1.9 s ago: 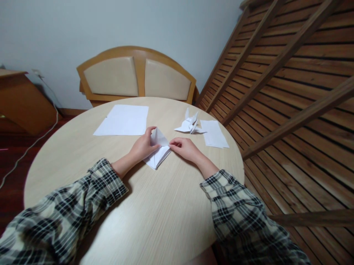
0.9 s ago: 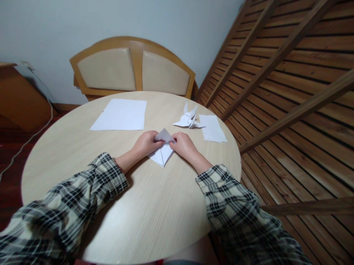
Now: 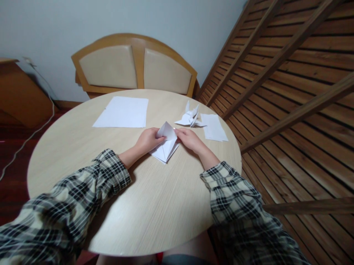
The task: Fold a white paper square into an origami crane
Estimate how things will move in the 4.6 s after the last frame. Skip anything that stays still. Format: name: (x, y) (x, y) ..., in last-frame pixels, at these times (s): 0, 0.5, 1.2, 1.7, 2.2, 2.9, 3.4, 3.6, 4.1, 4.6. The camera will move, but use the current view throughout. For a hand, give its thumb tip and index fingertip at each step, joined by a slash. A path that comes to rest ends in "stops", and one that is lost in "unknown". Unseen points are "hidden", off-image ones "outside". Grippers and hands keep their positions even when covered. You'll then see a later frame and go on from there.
left hand: (164, 138)/(163, 139) (165, 138)/(160, 139) (165, 138)/(160, 138) (165, 135)/(159, 140) (165, 132)/(162, 134) (163, 130)/(160, 129) (164, 132)/(160, 128) (164, 132)/(161, 128) (162, 127)/(163, 126) (163, 126)/(162, 124)
right hand: (173, 131)/(172, 137) (175, 141)/(172, 144) (174, 140)/(171, 143) (172, 140)/(171, 144) (170, 141)/(170, 144) (170, 138)/(171, 144) (168, 138)/(171, 145) (166, 139)/(171, 145) (165, 141)/(171, 145) (163, 142)/(172, 145)

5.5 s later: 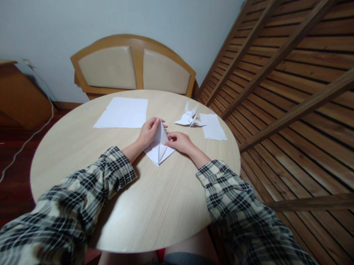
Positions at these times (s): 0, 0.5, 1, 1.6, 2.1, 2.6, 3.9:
left hand: (161, 118)/(164, 123) (167, 136)/(162, 127) (164, 138)/(162, 126) (162, 146)/(159, 119) (162, 147)/(159, 120) (163, 147)/(160, 119) (161, 141)/(163, 140)
right hand: (163, 143)/(167, 143) (166, 143)/(167, 143) (169, 142)/(166, 143) (168, 142)/(166, 143) (169, 142)/(167, 144) (169, 144)/(168, 144) (164, 140)/(166, 135)

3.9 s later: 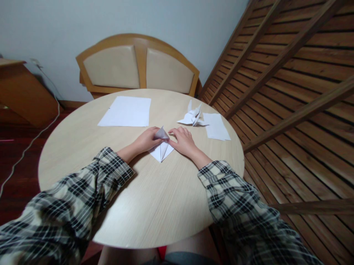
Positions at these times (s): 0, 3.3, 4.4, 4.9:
right hand: (166, 140)/(168, 134) (166, 138)/(166, 139) (165, 137)/(164, 139) (163, 139)/(163, 141)

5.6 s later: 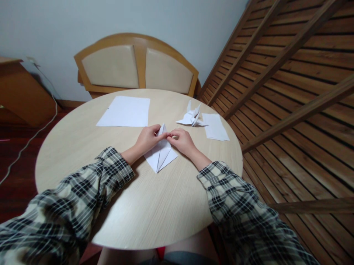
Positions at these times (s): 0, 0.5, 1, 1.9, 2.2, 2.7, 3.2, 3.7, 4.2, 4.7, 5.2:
left hand: (167, 134)/(156, 137) (167, 133)/(160, 138) (173, 140)/(164, 144) (173, 141)/(167, 144) (172, 141)/(167, 144) (172, 142)/(166, 145) (172, 142)/(167, 145) (172, 142)/(167, 145) (173, 136)/(166, 142) stops
right hand: (166, 137)/(167, 140) (166, 136)/(169, 139) (167, 131)/(165, 135) (166, 130)/(166, 133) (167, 131)/(167, 131) (167, 130)/(168, 131) (167, 130)/(169, 131) (169, 128)/(170, 130) (171, 124)/(171, 129) (168, 128)/(168, 131) (170, 125)/(171, 130)

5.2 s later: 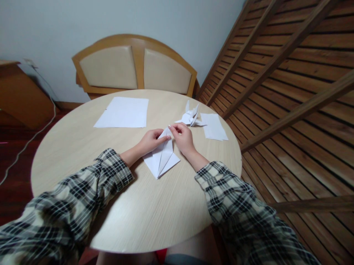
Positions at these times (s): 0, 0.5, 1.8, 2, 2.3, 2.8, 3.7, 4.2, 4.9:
partly folded white origami paper: (161, 155) (162, 154) (165, 153) (165, 153) (165, 154) (165, 155) (170, 156) (166, 153) (167, 153)

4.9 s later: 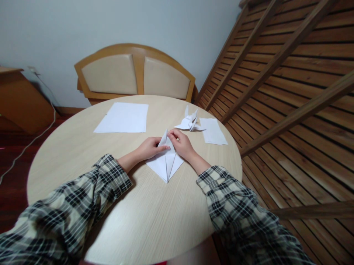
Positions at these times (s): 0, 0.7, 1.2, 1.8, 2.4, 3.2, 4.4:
left hand: (169, 148)/(168, 148) (169, 149)/(166, 150) (169, 149)/(165, 150) (167, 146)/(163, 149) (167, 147)/(165, 148) (165, 144)/(160, 148) (158, 152)/(163, 137)
right hand: (168, 133)/(169, 139) (167, 131)/(169, 137) (167, 130)/(167, 137) (169, 134)/(168, 141) (166, 137)/(167, 141) (168, 145)/(170, 148) (168, 147)/(171, 150)

